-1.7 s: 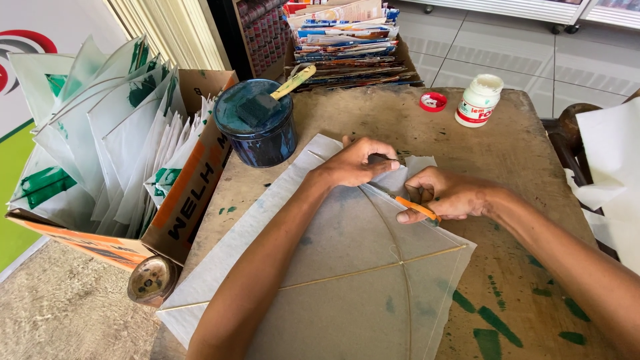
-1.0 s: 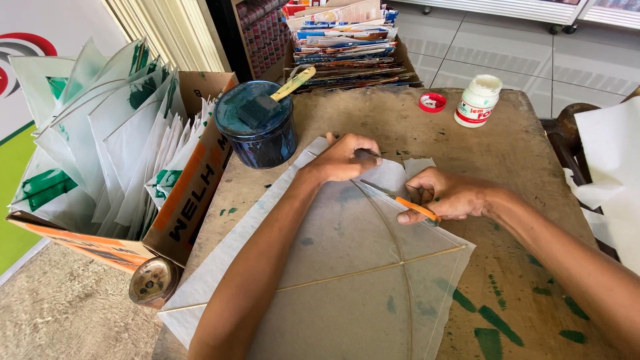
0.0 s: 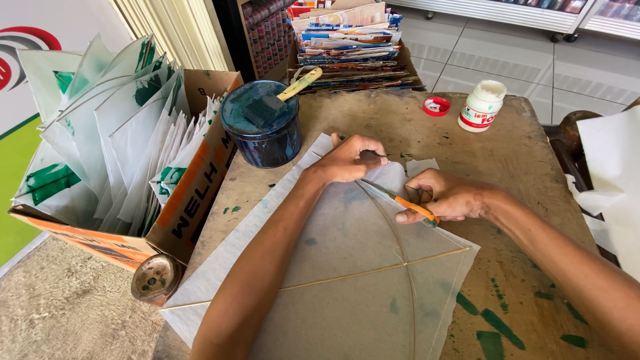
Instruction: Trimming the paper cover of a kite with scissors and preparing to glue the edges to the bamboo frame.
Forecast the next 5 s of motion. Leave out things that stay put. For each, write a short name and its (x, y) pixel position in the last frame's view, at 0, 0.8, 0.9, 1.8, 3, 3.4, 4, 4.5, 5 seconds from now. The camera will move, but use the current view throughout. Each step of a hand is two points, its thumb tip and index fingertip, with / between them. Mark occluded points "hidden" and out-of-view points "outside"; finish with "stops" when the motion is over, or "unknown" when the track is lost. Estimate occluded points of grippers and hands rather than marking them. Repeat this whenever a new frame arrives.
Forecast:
orange-handled scissors: (400, 200) (397, 198) (396, 198) (390, 194) (401, 196) (411, 203) (409, 215) (408, 211) (413, 220)
white paper kite with bamboo frame: (337, 266) (337, 266) (337, 266) (338, 266) (337, 269) (337, 274) (362, 316) (366, 308) (367, 307)
strip of white paper: (396, 174) (392, 173) (391, 173) (391, 170) (390, 171) (390, 171) (396, 190) (401, 187) (404, 192)
left hand: (382, 164)/(387, 165) (382, 162)/(385, 165) (383, 162)/(386, 163) (383, 162)/(385, 164) (344, 154)/(355, 146) (340, 172)/(339, 176) (356, 199)/(353, 206) (365, 188)/(366, 182) (376, 183)/(376, 182)
right hand: (398, 225)/(420, 215) (395, 222)/(416, 211) (394, 221)/(416, 212) (386, 213)/(408, 207) (397, 217)/(413, 206) (414, 222)/(412, 207) (408, 236)/(407, 219) (405, 236)/(401, 221) (411, 244)/(426, 241)

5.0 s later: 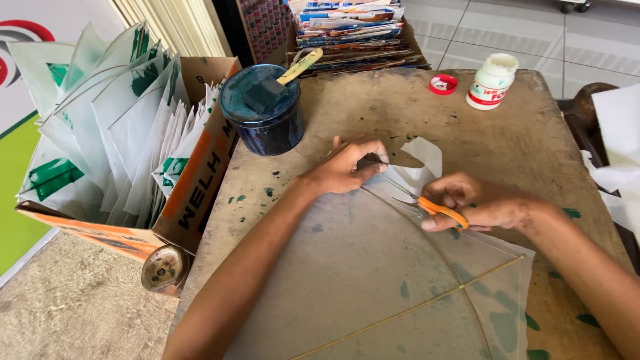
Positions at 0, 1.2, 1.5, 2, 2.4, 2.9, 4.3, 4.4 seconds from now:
orange-handled scissors: (423, 203) (427, 206) (413, 199) (410, 198) (411, 198) (411, 199) (396, 192) (395, 192)
strip of white paper: (413, 175) (408, 176) (398, 173) (396, 173) (396, 173) (395, 174) (388, 164) (389, 164)
right hand: (421, 228)/(437, 224) (432, 229)/(452, 216) (416, 222)/(436, 209) (411, 221)/(441, 200) (411, 221)/(429, 208) (411, 222)/(428, 210) (394, 217)/(412, 205) (394, 217)/(412, 203)

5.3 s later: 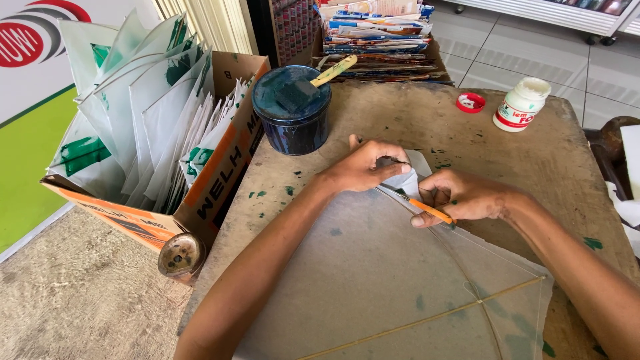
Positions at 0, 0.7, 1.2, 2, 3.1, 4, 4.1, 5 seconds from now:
white paper kite with bamboo frame: (391, 295) (391, 296) (393, 293) (390, 295) (388, 290) (387, 287) (388, 286) (389, 280)
strip of white paper: (410, 177) (408, 178) (403, 173) (396, 170) (388, 167) stops
left hand: (408, 170)/(407, 170) (409, 171)/(406, 171) (385, 167)/(390, 157) (358, 171)/(365, 161) (359, 174)/(364, 160) (356, 176)/(363, 154) stops
right hand: (412, 229)/(432, 218) (412, 229)/(432, 218) (412, 230)/(432, 217) (418, 229)/(432, 217) (406, 222)/(420, 214) (403, 223)/(415, 211) stops

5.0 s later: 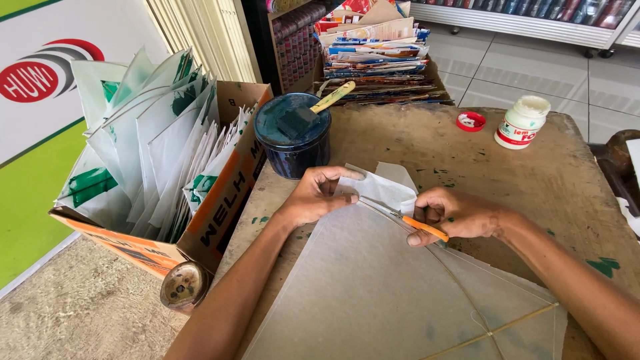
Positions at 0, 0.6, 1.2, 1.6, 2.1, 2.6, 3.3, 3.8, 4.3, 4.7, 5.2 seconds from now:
orange-handled scissors: (407, 220) (406, 221) (407, 220) (407, 221) (406, 219) (394, 212) (394, 213) (394, 212) (394, 212) (393, 211) (390, 208)
strip of white paper: (389, 189) (388, 190) (388, 190) (387, 190) (385, 190) (376, 184) stops
left hand: (357, 198)/(363, 172) (357, 199)/(363, 172) (354, 200)/(362, 174) (356, 200)/(362, 173) (357, 201)/(364, 175) (356, 200)/(362, 173) (348, 197)/(366, 172) (346, 197)/(366, 172) (346, 190)/(364, 172) stops
right hand: (405, 248)/(418, 235) (406, 251)/(418, 236) (407, 250)/(420, 235) (406, 253)/(419, 237) (405, 245)/(418, 234) (395, 237)/(405, 225) (396, 240)/(404, 226) (394, 242)/(404, 227) (392, 241)/(403, 227) (391, 242)/(401, 227) (391, 231)/(398, 220)

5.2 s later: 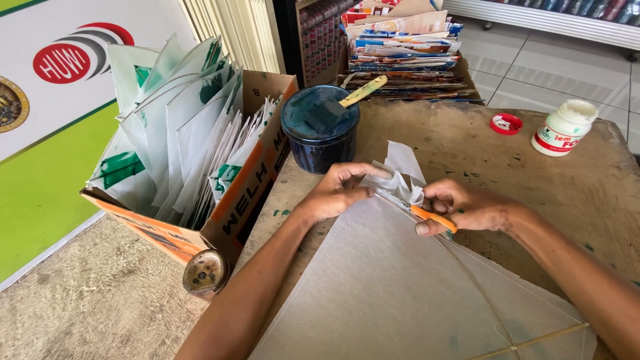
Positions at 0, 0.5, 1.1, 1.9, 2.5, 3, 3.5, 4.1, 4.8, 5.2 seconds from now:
left hand: (375, 191)/(395, 172) (375, 194)/(395, 171) (372, 188)/(392, 171) (376, 202)/(393, 169) (374, 206)/(392, 172) (375, 211)/(393, 174) stops

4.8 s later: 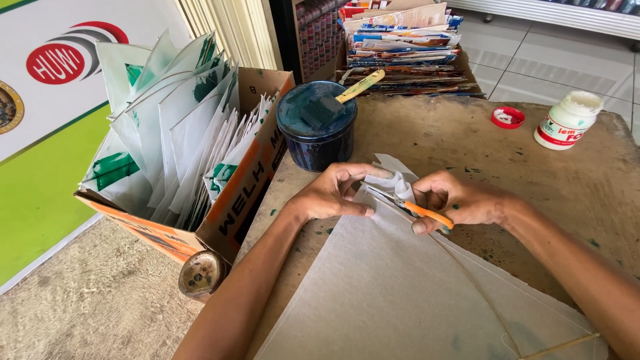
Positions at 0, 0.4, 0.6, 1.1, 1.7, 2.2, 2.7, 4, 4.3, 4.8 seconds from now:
orange-handled scissors: (410, 206) (408, 206) (408, 206) (408, 206) (409, 206) (440, 203) (496, 193) (495, 193) (493, 191) (502, 195)
white paper kite with bamboo frame: (417, 307) (416, 307) (416, 307) (416, 307) (416, 307) (421, 313) (409, 322) (429, 326) stops
strip of white paper: (397, 182) (396, 183) (395, 182) (396, 182) (393, 183) (406, 187) (410, 184) (470, 172) (467, 175) (480, 175)
left hand: (375, 212)/(394, 172) (375, 213)/(394, 173) (374, 213)/(393, 173) (375, 213)/(394, 173) (373, 213)/(394, 171) (374, 193)/(383, 168) (373, 194)/(375, 154) (446, 186)/(455, 186) (448, 163)/(455, 164) (499, 166)/(488, 164)
right hand: (409, 236)/(423, 221) (408, 236)/(422, 222) (408, 236)/(423, 222) (407, 237)/(422, 222) (411, 232)/(423, 219) (444, 234)/(447, 223) (480, 225)/(491, 194) (490, 213)/(503, 201) (487, 212)/(500, 200) (499, 218)/(510, 199)

